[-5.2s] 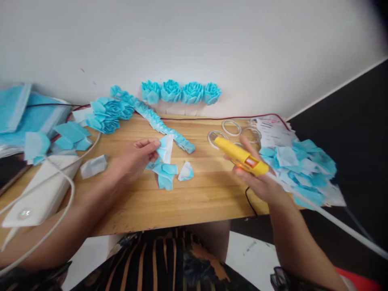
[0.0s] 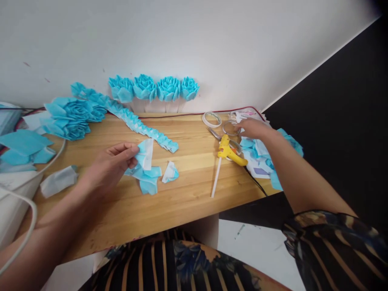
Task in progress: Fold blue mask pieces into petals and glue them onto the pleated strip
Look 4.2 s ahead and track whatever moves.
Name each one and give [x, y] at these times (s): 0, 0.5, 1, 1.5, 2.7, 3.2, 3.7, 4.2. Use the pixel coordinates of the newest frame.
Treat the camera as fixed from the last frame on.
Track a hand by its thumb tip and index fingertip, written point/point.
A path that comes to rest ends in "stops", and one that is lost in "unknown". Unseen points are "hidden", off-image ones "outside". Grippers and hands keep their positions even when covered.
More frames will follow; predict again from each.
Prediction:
folded blue and white mask petal: [145, 153] [146, 153] [144, 152] [150, 158] [149, 152] [154, 151] [152, 152] [171, 153]
thin, nearly empty tape ring: [231, 128] [197, 131] [194, 139] [190, 142] stops
left hand: [142, 149]/[138, 154] [143, 149]/[138, 154] [141, 149]/[136, 154] [146, 154]/[144, 159] [143, 151]/[138, 158] [144, 148]/[147, 150] [149, 158]/[147, 162] [146, 152]/[150, 150]
right hand: [235, 133]/[235, 134] [203, 137]/[202, 139] [196, 146]/[199, 147] [150, 158]/[148, 132] [150, 159]/[147, 131] [153, 158]/[148, 133] [153, 156]/[150, 130] [171, 153]/[169, 127]

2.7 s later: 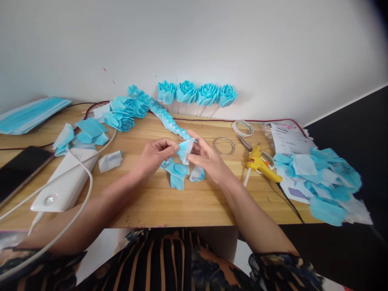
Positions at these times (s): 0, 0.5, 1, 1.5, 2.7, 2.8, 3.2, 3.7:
folded blue and white mask petal: [186, 150] [189, 150] [188, 151] [205, 154] [210, 162] [215, 168] [217, 181] [217, 181]
thin, nearly empty tape ring: [224, 146] [224, 146] [224, 146] [224, 146] [224, 146] [224, 146] [224, 147] [217, 157]
left hand: [181, 148]/[174, 154] [183, 145]/[183, 148] [186, 155]/[181, 158] [184, 150]/[185, 149] [181, 147]/[176, 159] [182, 148]/[175, 160] [182, 148]/[176, 159] [189, 175]/[188, 142]
right hand: [186, 156]/[184, 131] [187, 157]/[184, 133] [188, 154]/[188, 130] [206, 155]/[206, 129] [217, 150]/[211, 139] [222, 154]/[215, 146] [232, 155]/[228, 153] [233, 161]/[228, 164]

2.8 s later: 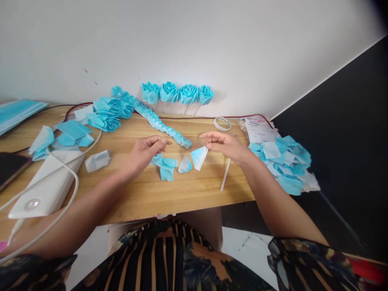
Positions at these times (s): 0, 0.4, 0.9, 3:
folded blue and white mask petal: [199, 157] [203, 169] stops
thin, nearly empty tape ring: [206, 138] [207, 140] [199, 144] [97, 253]
left hand: [168, 140]/[164, 152] [169, 141]/[164, 152] [176, 162]/[174, 134] [103, 273]/[108, 275]
right hand: [205, 144]/[198, 138] [214, 146]/[211, 145] [212, 145]/[209, 151] [235, 189]/[236, 201]

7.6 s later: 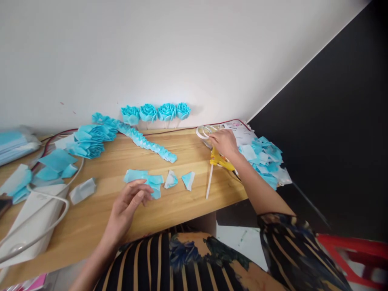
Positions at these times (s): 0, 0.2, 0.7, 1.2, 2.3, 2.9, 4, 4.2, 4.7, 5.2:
folded blue and white mask petal: [189, 180] [189, 180] [189, 180] [189, 180] [189, 180] [172, 182] [154, 169] [155, 171] [154, 173] [156, 174]
left hand: [143, 190]/[144, 183] [143, 192]/[146, 192] [150, 196]/[155, 200] [151, 196]/[156, 202] [154, 167]/[158, 167] [161, 173]/[165, 174] [150, 162]/[150, 170] [147, 159]/[147, 167] [151, 162]/[152, 167] [145, 161]/[149, 165]
right hand: [211, 138]/[208, 139] [204, 134]/[204, 136] [203, 135]/[203, 136] unknown

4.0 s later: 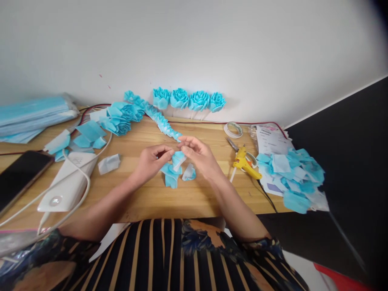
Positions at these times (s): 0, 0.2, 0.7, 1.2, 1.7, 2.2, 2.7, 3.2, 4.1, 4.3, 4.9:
folded blue and white mask petal: [178, 159] [179, 161] [177, 164] [179, 165] [179, 165] [179, 154] [181, 155] [174, 147] [179, 146] [177, 147] [180, 150]
left hand: [175, 152]/[173, 159] [173, 148]/[171, 155] [177, 152]/[176, 157] [171, 149]/[173, 154] [178, 157]/[177, 161] [173, 152]/[171, 156] [177, 153]/[173, 157] [171, 146]/[167, 150] [175, 147]/[172, 154] [175, 151]/[171, 156] [177, 150]/[175, 151]
right hand: [180, 147]/[179, 140] [176, 148]/[176, 141] [176, 153]/[177, 140] [178, 154]/[179, 140] [178, 152]/[180, 139] [188, 144]/[183, 136] [178, 154]/[178, 137] [194, 139]/[192, 131] [176, 155]/[177, 136] stops

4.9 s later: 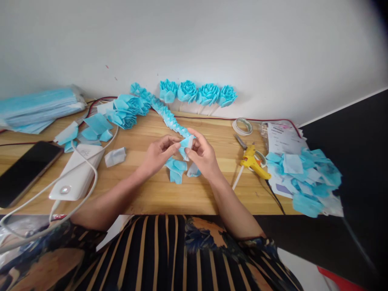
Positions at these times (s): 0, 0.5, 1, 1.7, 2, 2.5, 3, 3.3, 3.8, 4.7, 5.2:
yellow hot glue gun: [251, 159] [251, 159] [251, 159] [251, 159] [251, 159] [251, 159] [251, 159] [251, 159] [250, 158] [237, 145] [216, 151]
folded blue and white mask petal: [186, 145] [185, 149] [186, 146] [186, 145] [194, 139] [179, 147] [183, 151] [183, 150] [179, 146] [178, 142] [178, 140]
left hand: [183, 145]/[181, 146] [184, 150]/[180, 152] [178, 139]/[179, 156] [182, 147]/[178, 157] [176, 138]/[177, 152] [177, 142]/[174, 151] [183, 147]/[178, 155] [181, 149]/[177, 154] [174, 141]/[170, 154] [174, 139]/[167, 153] [175, 138]/[172, 142]
right hand: [183, 148]/[185, 129] [185, 147]/[187, 128] [189, 149]/[186, 151] [187, 148]/[188, 128] [193, 143]/[196, 126] [195, 147]/[188, 137] [187, 146]/[188, 129] [192, 146]/[191, 129] [255, 173]/[252, 155] [231, 151]/[222, 152] [212, 155]/[205, 141]

